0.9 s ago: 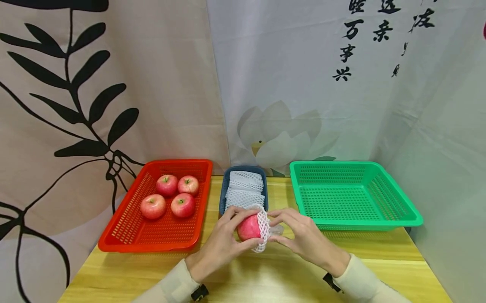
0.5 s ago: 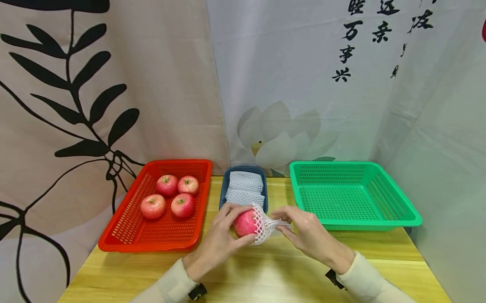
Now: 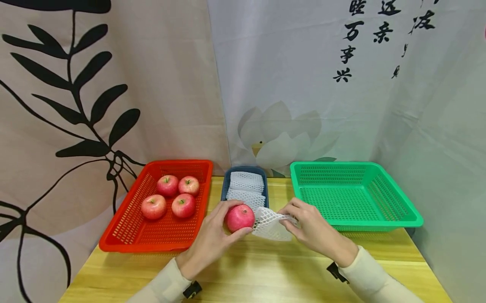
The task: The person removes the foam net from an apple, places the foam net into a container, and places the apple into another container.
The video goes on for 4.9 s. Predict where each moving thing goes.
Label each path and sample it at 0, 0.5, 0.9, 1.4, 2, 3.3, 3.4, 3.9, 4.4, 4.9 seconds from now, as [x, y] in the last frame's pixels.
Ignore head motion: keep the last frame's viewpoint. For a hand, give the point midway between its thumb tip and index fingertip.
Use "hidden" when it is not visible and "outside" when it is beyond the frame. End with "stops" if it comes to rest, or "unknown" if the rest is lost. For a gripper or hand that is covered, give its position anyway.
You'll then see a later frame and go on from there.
red apple: [240, 219] [230, 214] [228, 214] [227, 215] [227, 214] [225, 214] [224, 213] [219, 210] [211, 209] [200, 205]
white foam net: [272, 225] [268, 207] [253, 194] [247, 191] [246, 201] stops
left hand: [243, 216] [233, 210] [233, 209] [232, 210] [231, 209] [228, 209] [227, 208] [222, 205] [214, 204] [204, 198]
right hand: [275, 219] [271, 200] [262, 190] [252, 182] [240, 199] [240, 218] [240, 218] [242, 214] [248, 210] [264, 207]

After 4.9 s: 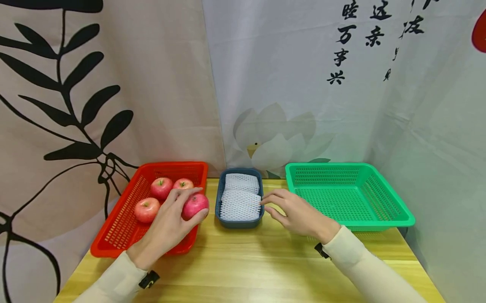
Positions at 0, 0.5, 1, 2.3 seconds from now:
red apple: [195, 207] [182, 206] [170, 208] hidden
left hand: [199, 200] [187, 199] [173, 201] unknown
right hand: [259, 208] [282, 205] [298, 202] unknown

